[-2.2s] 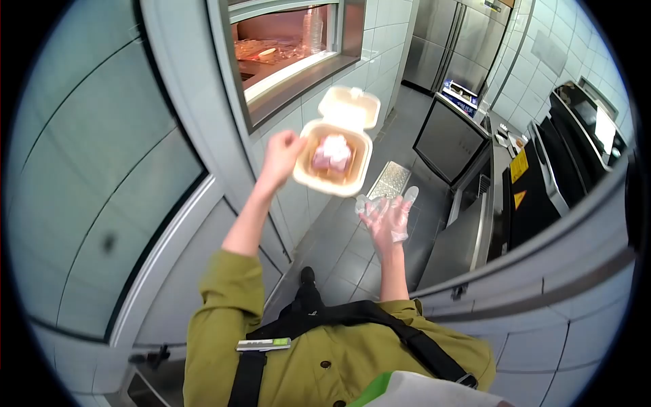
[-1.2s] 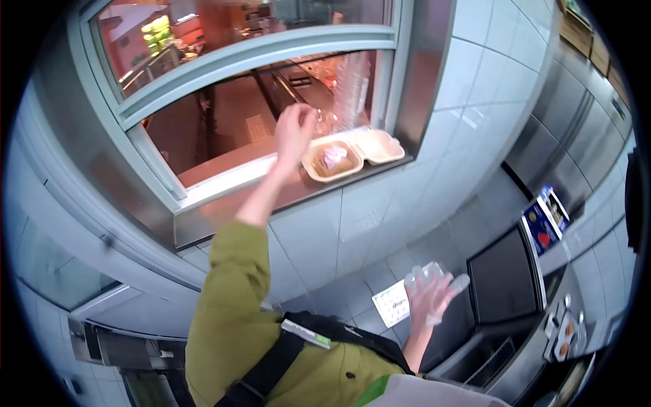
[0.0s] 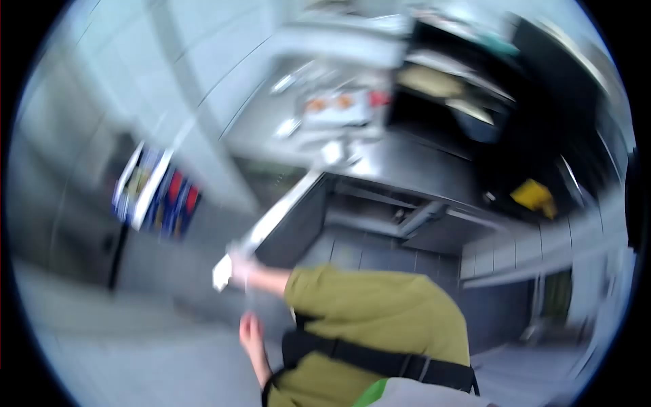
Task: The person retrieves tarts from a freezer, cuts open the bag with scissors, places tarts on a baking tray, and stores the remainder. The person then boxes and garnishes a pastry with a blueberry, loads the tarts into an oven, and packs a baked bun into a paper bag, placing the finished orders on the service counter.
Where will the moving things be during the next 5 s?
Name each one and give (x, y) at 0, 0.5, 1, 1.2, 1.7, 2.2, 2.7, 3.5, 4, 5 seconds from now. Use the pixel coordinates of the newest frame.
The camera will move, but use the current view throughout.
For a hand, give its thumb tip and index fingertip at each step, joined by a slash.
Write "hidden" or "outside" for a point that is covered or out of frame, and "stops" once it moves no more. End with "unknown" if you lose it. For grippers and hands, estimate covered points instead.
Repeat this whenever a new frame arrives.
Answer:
small steel freezer door: (287, 224) (289, 229) (346, 232) (77, 192) hidden hidden hidden hidden hidden hidden
large steel refrigerator door: (63, 124) (63, 124) (63, 124) (63, 124) (63, 124) (47, 129) (66, 109) (82, 91) stops
left hand: (254, 318)/(254, 314) (212, 258)/(213, 262) (158, 255)/(162, 256) (79, 195)/(82, 194) (22, 196)/(22, 197) unknown
right hand: (232, 267)/(233, 260) (240, 259)/(240, 257) (289, 272)/(293, 270) (262, 266)/(265, 266) (82, 167)/(84, 167) (52, 168)/(52, 164) (68, 147)/(68, 144) (80, 112)/(80, 113) (82, 115)/(82, 116) (71, 127)/(73, 121)

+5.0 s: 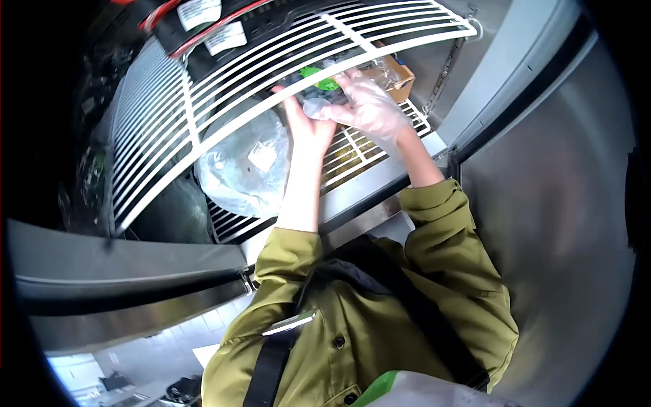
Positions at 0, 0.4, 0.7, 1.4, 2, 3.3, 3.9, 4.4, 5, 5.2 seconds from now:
clear plastic blueberry punnet: (321, 90) (309, 88) (305, 84) (311, 80) (312, 80) (332, 87) (331, 90) (324, 93) (333, 91) (335, 88)
left hand: (272, 87)/(305, 65) (279, 91)/(298, 74) (280, 84)/(290, 70) (277, 76)/(293, 62) (269, 84)/(302, 62) (303, 66)/(289, 67) (296, 83)/(292, 77) (293, 86)/(292, 84) (296, 87)/(292, 83) (301, 80)/(292, 73)
right hand: (323, 110)/(334, 70) (310, 108)/(324, 92) (303, 102)/(312, 95) (314, 56)/(313, 45) (309, 55)/(315, 48) (353, 53)/(343, 56) (334, 56)/(332, 56) (338, 81)/(343, 76) (355, 38)/(356, 40) (348, 29)/(346, 34)

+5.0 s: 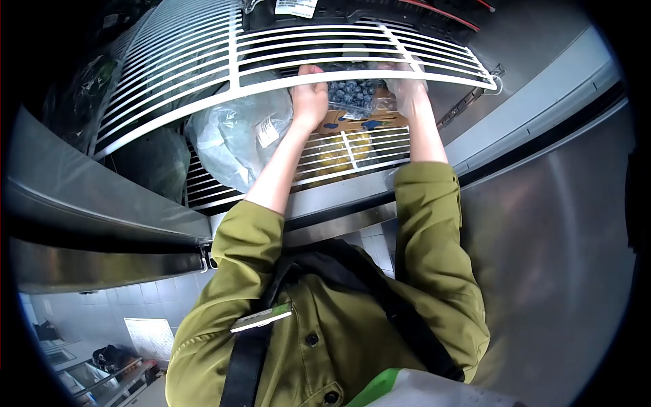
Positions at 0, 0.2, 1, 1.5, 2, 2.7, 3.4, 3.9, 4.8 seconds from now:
left hand: (321, 78)/(319, 74) (327, 74)/(321, 65) (376, 107)/(377, 94) (399, 148)/(401, 144) (254, 322)/(256, 324) outside outside unknown
right hand: (388, 56)/(387, 58) (387, 46)/(382, 49) (407, 71)/(398, 69) (419, 168)/(412, 168) (258, 318)/(256, 319) outside outside unknown

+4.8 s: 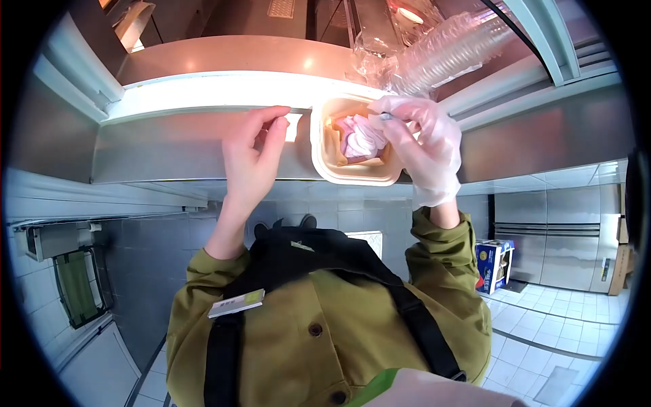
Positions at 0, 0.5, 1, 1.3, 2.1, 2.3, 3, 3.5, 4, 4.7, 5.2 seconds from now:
beige clamshell box with cream pastry: (359, 140) (359, 140) (371, 143) (373, 143) (371, 145) (373, 150) (376, 150) hidden hidden (358, 138) (358, 138)
single blueberry: (386, 116) (377, 128) (369, 126) (373, 128) hidden hidden hidden hidden hidden hidden hidden
left hand: (283, 122)/(286, 111) (287, 124)/(289, 113) (315, 138)/(310, 118) (315, 141)/(312, 121) (343, 167)/(347, 168) (347, 171)/(355, 171) (335, 174)/(341, 171) (446, 294)/(445, 295) (406, 395)/(402, 396) (444, 350)/(441, 351) (482, 344)/(480, 347)
right hand: (397, 126)/(397, 114) (480, 174)/(460, 149) (459, 162)/(451, 169) (477, 146)/(477, 151) (362, 165)/(400, 110) (376, 162)/(413, 113) (467, 158)/(465, 134) (477, 388)/(478, 385) unknown

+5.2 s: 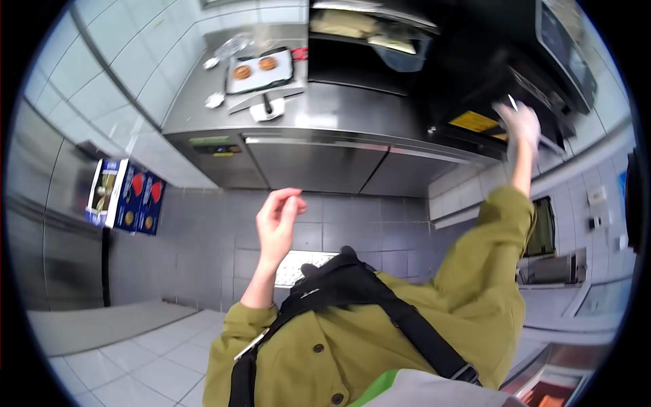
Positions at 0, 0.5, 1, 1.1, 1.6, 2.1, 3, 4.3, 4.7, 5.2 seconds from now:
black oven door with steel handle: (503, 114) (496, 154) (500, 160) stops
black mesh tray with parchment and two tarts: (259, 70) (259, 70) (259, 69) (262, 71) (261, 81) (267, 81) (264, 82) (264, 82) (267, 90) (262, 80)
metal oven paddle with black handle: (265, 98) (265, 98) (264, 95) (266, 98) (330, 139) (511, 153) (505, 114) (361, 94) (369, 83) (369, 83)
black mesh tray with parchment and brown bun: hidden hidden hidden hidden hidden hidden (503, 105) (361, 86) (370, 73) (370, 73)
left hand: (294, 199)/(299, 192) (228, 148)/(229, 148) (237, 91)/(237, 90) (237, 91)/(238, 91) (242, 99)/(242, 99) (250, 90)/(247, 81) (256, 72)/(251, 56) (223, 92)/(222, 91) (231, 81)/(225, 85) (222, 77)/(223, 76)
right hand: (499, 108)/(509, 115) (448, 183)/(461, 186) (259, 103)/(267, 102) (264, 104)/(271, 104) (292, 201)/(303, 200) (519, 199)/(521, 201) (516, 127)/(516, 124) (362, 118)/(365, 120) (350, 83)/(358, 85) (298, 76)/(300, 79)

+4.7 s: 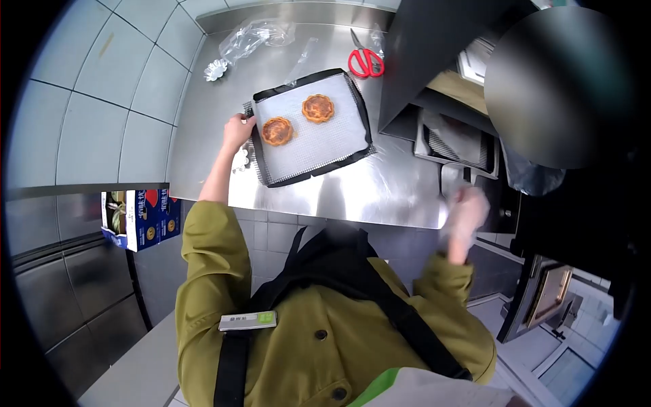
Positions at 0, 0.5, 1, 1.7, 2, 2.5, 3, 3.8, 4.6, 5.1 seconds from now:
black oven door with steel handle: (542, 295) (542, 295) (542, 295) (542, 295) (542, 295) (542, 295) (549, 298) (586, 295) (597, 314) (597, 314)
black mesh tray with parchment and two tarts: (309, 126) (305, 124) (332, 196) (504, 345) (556, 295) (582, 280) (594, 282) hidden hidden hidden
left hand: (253, 118)/(244, 119) (238, 117)/(239, 112) (239, 180)/(244, 176) (489, 321)/(492, 318) (540, 304)/(544, 300) (563, 288)/(563, 273) (571, 310)/(575, 295) (534, 406)/(536, 400) (560, 385)/(559, 381) unknown
right hand: (447, 184)/(454, 184) (367, 135)/(367, 135) (412, 212)/(409, 210) (529, 355)/(529, 353) (575, 283)/(580, 277) (595, 287)/(601, 275) (538, 306)/(537, 302) (594, 287)/(599, 288) unknown

